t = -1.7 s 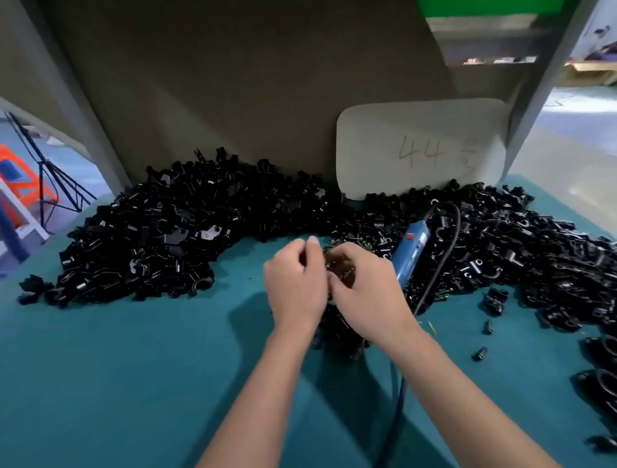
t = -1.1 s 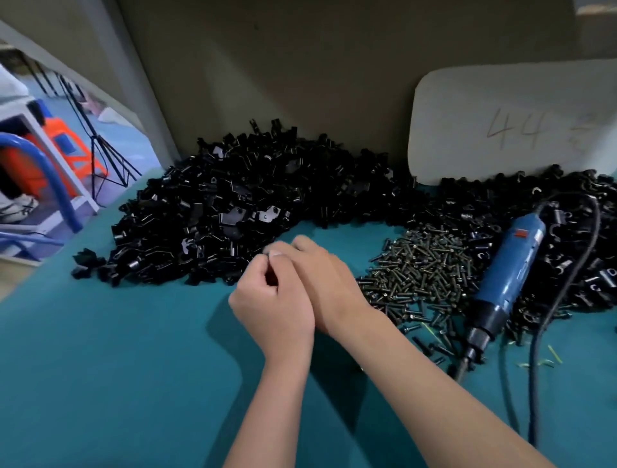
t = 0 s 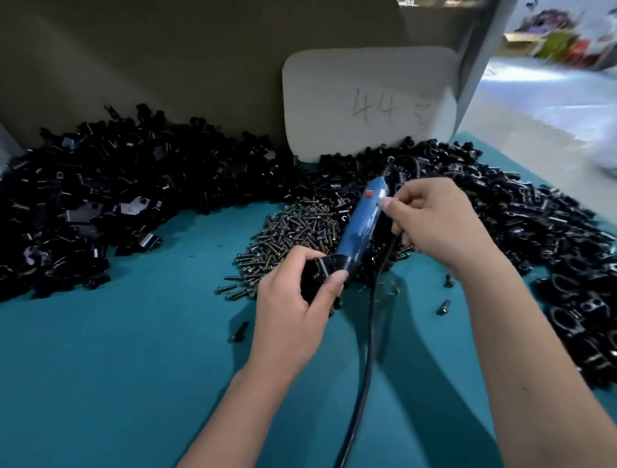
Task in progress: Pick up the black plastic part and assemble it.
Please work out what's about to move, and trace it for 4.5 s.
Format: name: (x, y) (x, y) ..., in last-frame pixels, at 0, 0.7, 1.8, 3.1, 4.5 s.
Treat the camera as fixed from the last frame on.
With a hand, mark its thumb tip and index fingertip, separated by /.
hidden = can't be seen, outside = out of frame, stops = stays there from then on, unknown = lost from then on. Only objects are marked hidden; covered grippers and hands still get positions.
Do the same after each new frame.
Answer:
black plastic bracket: (315, 276) (310, 275) (250, 262) (258, 254) (226, 268)
black plastic clamp cap: hidden (397, 241) (302, 229) (267, 231) (236, 243)
left hand: (342, 270)/(329, 269) (328, 273)/(322, 248) (266, 260)/(257, 242) (276, 246)/(268, 229) (227, 257)/(231, 243)
right hand: (384, 201)/(393, 220) (378, 254)/(386, 251) (293, 248)/(291, 223) (277, 217)/(271, 241) (238, 265)/(240, 263)

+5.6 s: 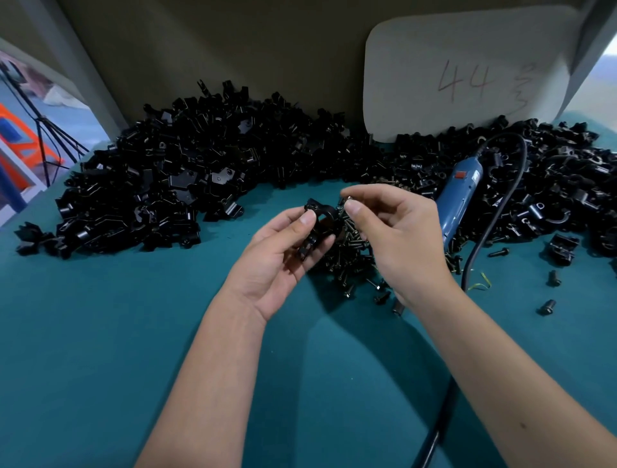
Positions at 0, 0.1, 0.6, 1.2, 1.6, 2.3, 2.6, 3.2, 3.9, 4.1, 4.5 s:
black plastic bracket: (315, 232) (316, 231) (330, 233) (334, 230) (329, 229) (330, 228) (309, 220) (312, 225) (341, 235) (341, 235) (355, 242)
black plastic clamp cap: (323, 210) (324, 211) (336, 211) (340, 207) (335, 207) (334, 206) (311, 203) (315, 206) (341, 217) (340, 217) (349, 216)
small metal screw: (344, 203) (341, 207) (349, 202) (351, 196) (346, 199) (346, 197) (324, 197) (330, 201) hidden hidden hidden
left hand: (314, 217)/(320, 213) (315, 217)/(321, 213) (326, 219)/(333, 211) (329, 217)/(335, 211) (324, 215)/(331, 209) (323, 215)/(331, 210) (305, 209)/(306, 209) (309, 213)/(306, 212) (348, 232)/(343, 221) (346, 233)/(342, 222) (358, 232)/(352, 223)
right hand: (348, 202)/(344, 193) (344, 208)/(338, 199) (354, 200)/(342, 200) (358, 196)/(351, 202) (351, 199)/(346, 202) (346, 195)/(353, 209) (355, 260)/(357, 258) (359, 209)/(345, 198) (350, 210)/(357, 209) (348, 211)/(353, 216) (349, 201)/(361, 220)

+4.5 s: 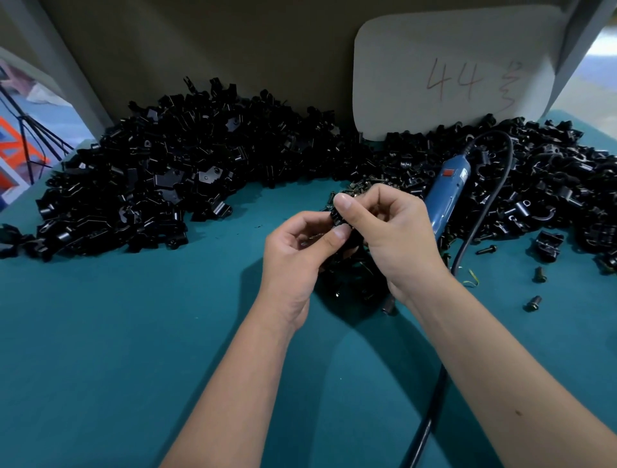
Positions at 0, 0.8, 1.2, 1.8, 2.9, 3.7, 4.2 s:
black plastic bracket: (343, 241) (339, 237) (333, 236) (334, 235) (309, 233) (305, 240) (311, 245)
black plastic clamp cap: (337, 215) (332, 211) (328, 212) (327, 213) (307, 215) (298, 220) (302, 225)
left hand: (346, 231)/(340, 222) (341, 229)/(338, 217) (339, 227)/(334, 215) (337, 231)/(332, 218) (312, 201)/(321, 218) (308, 215)/(306, 228) (318, 218)/(308, 238)
right hand: (337, 199)/(349, 219) (336, 199)/(335, 201) (334, 205)/(323, 198) (334, 207)/(329, 207) (313, 228)/(316, 204) (310, 225)/(315, 216) (414, 209)/(467, 195)

